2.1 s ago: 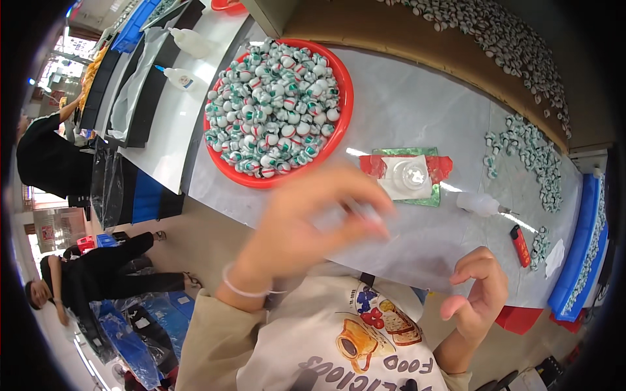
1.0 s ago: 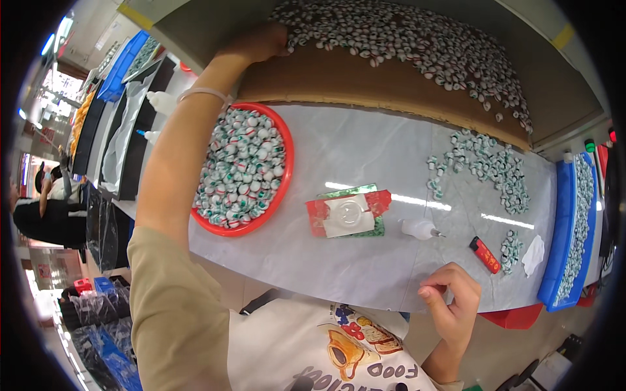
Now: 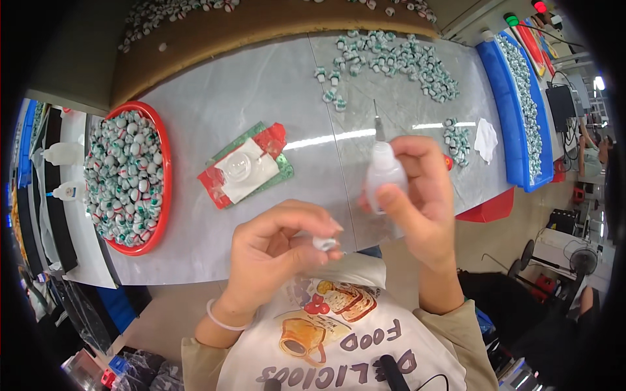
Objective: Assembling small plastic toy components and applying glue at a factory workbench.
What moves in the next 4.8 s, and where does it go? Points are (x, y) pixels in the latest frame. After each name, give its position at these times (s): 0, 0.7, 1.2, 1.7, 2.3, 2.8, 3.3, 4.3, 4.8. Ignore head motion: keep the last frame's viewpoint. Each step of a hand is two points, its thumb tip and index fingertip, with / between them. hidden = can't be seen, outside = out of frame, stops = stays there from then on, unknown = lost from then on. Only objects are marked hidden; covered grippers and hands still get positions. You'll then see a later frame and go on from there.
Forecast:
translucent needle-tip glue bottle: (385, 178) (404, 241) (395, 256) (383, 279) (387, 285) (384, 285) (380, 284) (387, 276) (386, 274)
white toy head with red stripe: (325, 243) (325, 231) (321, 230) (322, 229) (325, 232) (325, 230) hidden (324, 229) (324, 229)
left hand: (322, 257)/(326, 231) (325, 242)/(323, 217) (320, 244)/(320, 216) (329, 236)/(316, 213) (324, 242)/(324, 220) (329, 239)/(324, 218) unknown
right hand: (376, 195)/(376, 160) (394, 292)/(421, 213) (377, 325)/(411, 234) (358, 334)/(398, 262) (362, 335)/(398, 272) (360, 336)/(395, 277) (361, 339)/(401, 274) (367, 336)/(408, 264) (366, 332)/(407, 262)

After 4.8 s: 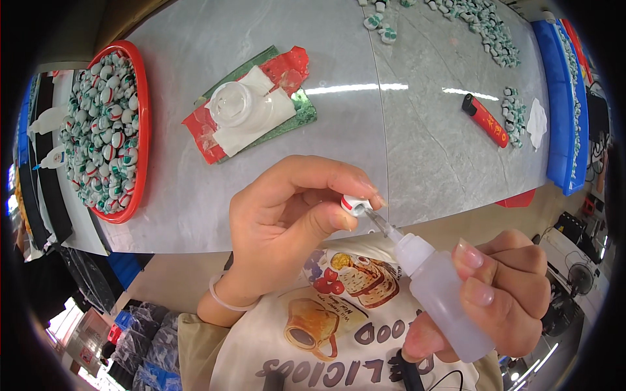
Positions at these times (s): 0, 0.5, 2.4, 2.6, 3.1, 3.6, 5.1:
translucent needle-tip glue bottle: (445, 296) (444, 298) (401, 103) stops
white toy head with red stripe: (356, 205) (358, 205) (359, 198) (359, 199) (365, 201) (363, 207) (364, 216)
white, green and black toy body: hidden hidden hidden (516, 94) (488, 156) (405, 214) (380, 215)
left hand: (369, 217)/(349, 181) (373, 215)/(352, 184) (354, 215)/(354, 178) (362, 218)/(359, 177) (369, 221)/(353, 167) (371, 245)/(351, 180) (372, 230)/(355, 210)
right hand: (391, 353)/(476, 282) (396, 359)/(481, 290) (512, 65)/(506, 47) (522, 106)/(520, 80) (489, 172)/(496, 143) (403, 232)/(430, 212) (375, 220)/(408, 225)

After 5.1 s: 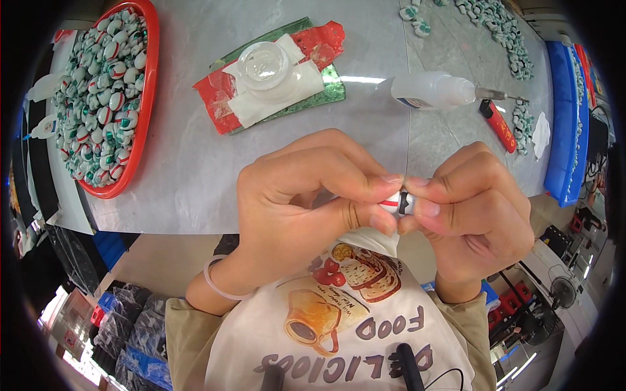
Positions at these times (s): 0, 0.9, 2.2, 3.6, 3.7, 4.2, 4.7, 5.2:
translucent needle-tip glue bottle: (433, 91) (433, 91) (433, 91) (433, 91) (433, 91) (433, 91) (433, 91) (485, 155)
white toy head with red stripe: (390, 203) (394, 203) (394, 221) hidden hidden hidden hidden hidden
white, green and black toy body: (407, 203) (410, 204) (385, 243) hidden hidden hidden hidden hidden
white toy head with red stripe: hidden hidden hidden hidden hidden hidden (315, 193) (379, 165)
left hand: (398, 219)/(384, 195) (400, 224)/(387, 193) (396, 285)/(403, 196) (86, 73)/(85, 43) unknown
right hand: (399, 209)/(434, 215) (403, 210)/(436, 213) (416, 250)/(452, 185) (446, 181)/(450, 179) (445, 180)/(450, 180) (450, 176)/(451, 180) (420, 126)/(438, 83) (492, 159)/(478, 107)

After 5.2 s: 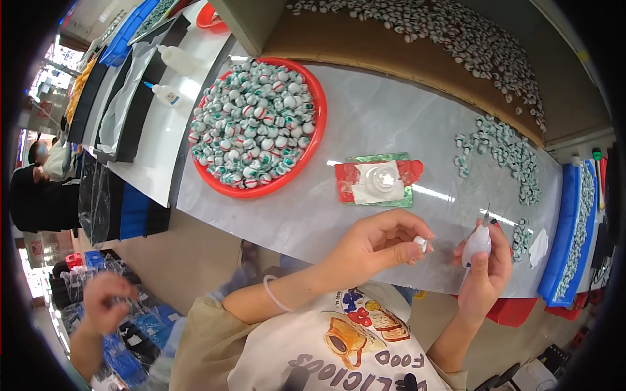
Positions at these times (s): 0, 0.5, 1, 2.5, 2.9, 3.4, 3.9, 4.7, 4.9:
translucent needle-tip glue bottle: (476, 247) (482, 247) (476, 245) (468, 234) (467, 243) (470, 240) (501, 255) (481, 268) (481, 268)
left hand: (418, 248)/(426, 236) (420, 252)/(427, 238) (422, 254)/(430, 238) (432, 251)/(438, 238) (429, 247)/(439, 234) (427, 251)/(435, 235) (418, 257)/(429, 239) (423, 249)/(415, 232) (417, 249)/(416, 233)
right hand: (482, 252)/(484, 223) (486, 255)/(491, 235) (481, 250)/(487, 231) (464, 237)/(477, 214) (473, 236)/(489, 214) (480, 237)/(489, 223) (509, 268)/(512, 237) (468, 309)/(490, 257) (464, 310)/(485, 258)

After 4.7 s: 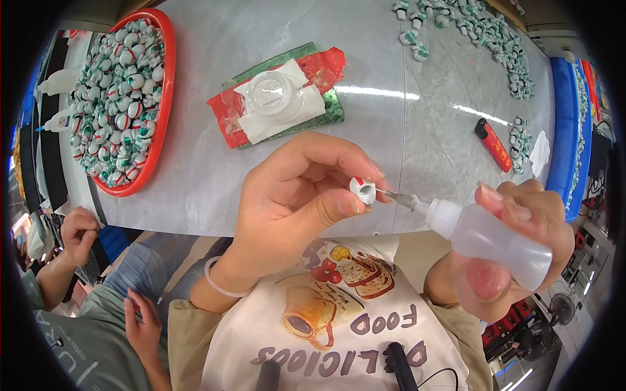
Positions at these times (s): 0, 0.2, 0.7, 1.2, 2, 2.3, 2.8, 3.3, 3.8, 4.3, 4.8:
translucent needle-tip glue bottle: (492, 242) (492, 246) (492, 246) (451, 266) (473, 259) (471, 258) (468, 261) (475, 257) (481, 255) (469, 108) (429, 99)
white toy head with red stripe: (362, 190) (363, 189) (368, 191) (346, 198) (372, 193) (372, 193) (371, 193) (377, 194) (370, 190) (366, 189) (367, 194)
left hand: (374, 203)/(358, 166) (363, 202)/(361, 168) (381, 200)/(363, 163) (356, 207)/(343, 168) (388, 203)/(369, 167) (390, 205)/(368, 167) (387, 206)/(366, 169) (388, 206)/(371, 169) (385, 202)/(366, 168) (368, 203)/(370, 172) (365, 211)/(367, 178)
right hand: (466, 307)/(505, 209) (460, 310)/(497, 214) (456, 310)/(488, 208) (416, 323)/(483, 213) (448, 296)/(505, 204) (443, 294)/(502, 203) (449, 303)/(502, 211) (458, 278)/(506, 189) (450, 305)/(501, 211) (461, 128)/(497, 101) (505, 78)/(501, 53)

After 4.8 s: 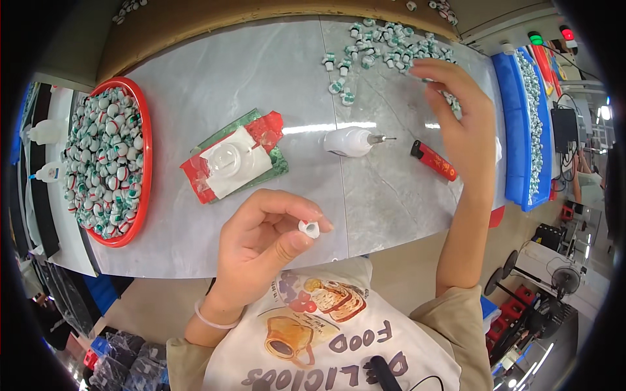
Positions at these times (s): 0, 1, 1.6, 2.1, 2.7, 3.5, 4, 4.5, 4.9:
white toy head with red stripe: (309, 229) (316, 234) (318, 249) (323, 250) (325, 251) (324, 249) (330, 239) (329, 236) (327, 242)
white, green and black toy body: hidden (358, 245) (336, 248) (336, 249) (336, 248) (335, 247) (344, 238) (344, 234) (340, 240)
left hand: (309, 242)/(307, 216) (319, 254)/(311, 218) (323, 260)/(315, 239) (335, 269)/(315, 248) (334, 268)/(319, 248) (320, 247)/(324, 241) (328, 253)/(326, 236) (326, 250)/(321, 225) (317, 243)/(322, 235)
right hand: (433, 96)/(425, 74) (356, 259)/(365, 232) (338, 254)/(352, 249) (338, 250)/(359, 253) (339, 249)/(359, 252) (337, 250)/(354, 251) (347, 241)/(356, 237) (339, 246)/(358, 224) (347, 244)/(348, 233)

